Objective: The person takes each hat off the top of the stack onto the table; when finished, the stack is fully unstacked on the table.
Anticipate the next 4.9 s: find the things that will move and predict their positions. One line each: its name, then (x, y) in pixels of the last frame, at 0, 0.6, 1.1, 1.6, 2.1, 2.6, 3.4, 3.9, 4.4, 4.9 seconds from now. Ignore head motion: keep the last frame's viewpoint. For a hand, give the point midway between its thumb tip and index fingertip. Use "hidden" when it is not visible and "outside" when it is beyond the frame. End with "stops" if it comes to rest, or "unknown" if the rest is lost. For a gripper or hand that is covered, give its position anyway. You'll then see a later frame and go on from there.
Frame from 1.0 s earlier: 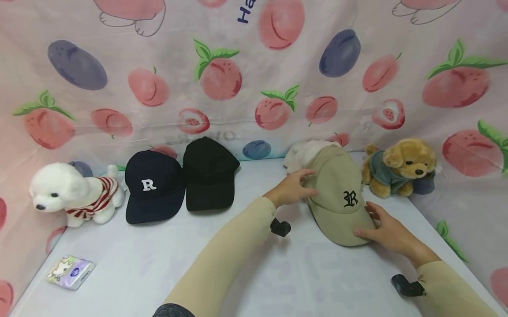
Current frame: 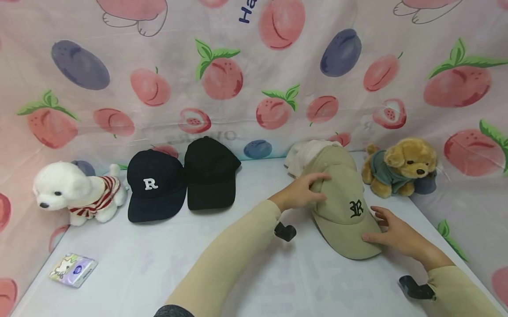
khaki cap with black gothic R: (346, 212) (347, 215) (345, 217) (328, 224) (304, 224) (274, 225) (237, 232) (208, 236) (184, 241) (162, 244)
left hand: (330, 186) (335, 191) (332, 189) (322, 187) (295, 185) (261, 186) (220, 196) (190, 198) (165, 203) (148, 201)
right hand: (367, 220) (367, 220) (367, 219) (352, 221) (329, 222) (302, 225) (268, 230) (242, 233) (220, 240) (198, 247)

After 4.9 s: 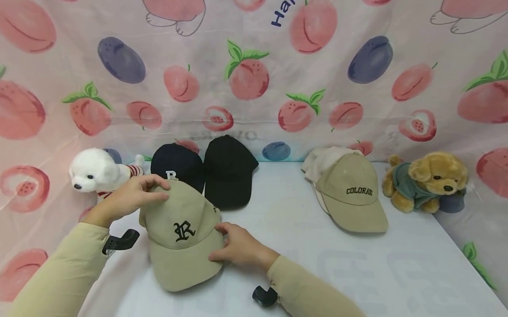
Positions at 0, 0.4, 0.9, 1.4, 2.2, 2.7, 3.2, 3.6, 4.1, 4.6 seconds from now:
khaki cap with black gothic R: (182, 234) (168, 234) (162, 232) (153, 233) (147, 231) (147, 230) (154, 230) stops
left hand: (171, 192) (161, 192) (155, 190) (151, 190) (146, 187) (146, 186) (146, 179) (165, 172) (213, 176) (261, 179)
right hand: (214, 242) (201, 245) (193, 246) (184, 248) (173, 256) (172, 255) (177, 254) (197, 248) (236, 238) (286, 232)

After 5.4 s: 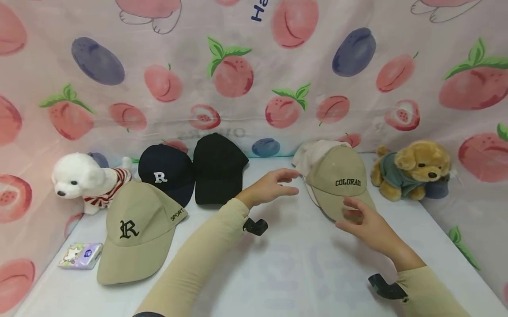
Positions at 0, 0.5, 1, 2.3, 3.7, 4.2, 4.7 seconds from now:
khaki COLORADO cap: (342, 183) (342, 183) (342, 184) (342, 196) (342, 207) (340, 209) (336, 208)
left hand: (300, 182) (312, 181) (316, 183) (326, 181) (333, 185) (333, 185) (323, 184)
right hand: (340, 208) (361, 199) (356, 197) (356, 209) (359, 215) stops

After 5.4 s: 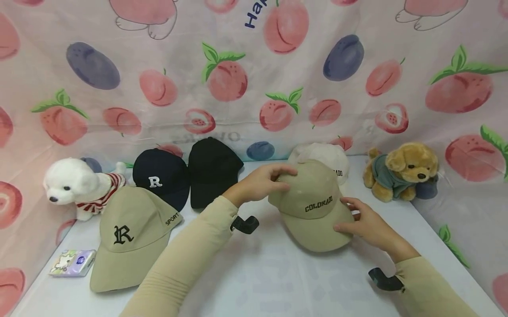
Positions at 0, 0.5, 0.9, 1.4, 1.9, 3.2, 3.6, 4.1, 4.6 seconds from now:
khaki COLORADO cap: (313, 205) (292, 209) (270, 215) (247, 224) (227, 228) (203, 226) stops
left hand: (295, 180) (274, 180) (251, 181) (232, 187) (214, 187) (195, 182) stops
right hand: (338, 211) (319, 217) (301, 225) (278, 232) (259, 237) (231, 239) (227, 240) stops

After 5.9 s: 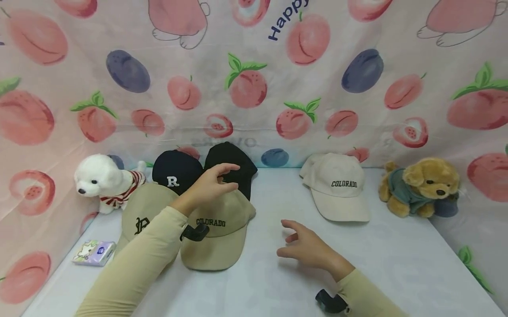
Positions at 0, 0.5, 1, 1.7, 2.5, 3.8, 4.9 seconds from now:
white COLORADO cap: (339, 187) (339, 187) (339, 187) (341, 186) (339, 185) (338, 202) (334, 210)
left hand: (240, 176) (282, 182) (307, 187) (327, 184) (319, 189) (318, 179) (326, 181)
right hand: (280, 235) (326, 225) (354, 209) (356, 205) (354, 201) (354, 216) (350, 222)

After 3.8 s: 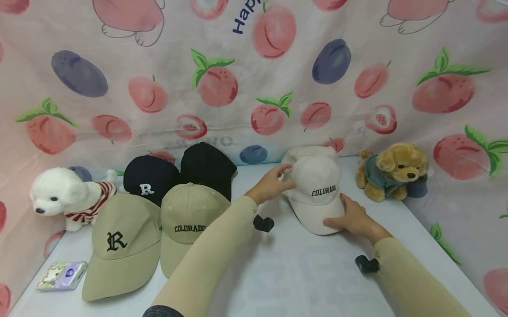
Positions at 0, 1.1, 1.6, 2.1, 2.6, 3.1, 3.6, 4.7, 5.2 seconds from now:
white COLORADO cap: (317, 195) (313, 204) (302, 209) (283, 213) (271, 216) (265, 219) (262, 220) (266, 222) (269, 221)
left hand: (296, 174) (304, 176) (296, 177) (280, 179) (268, 179) (263, 181) (260, 183) (266, 185) (267, 185)
right hand: (333, 206) (330, 213) (321, 217) (307, 224) (296, 228) (289, 232) (286, 234) (292, 236) (294, 236)

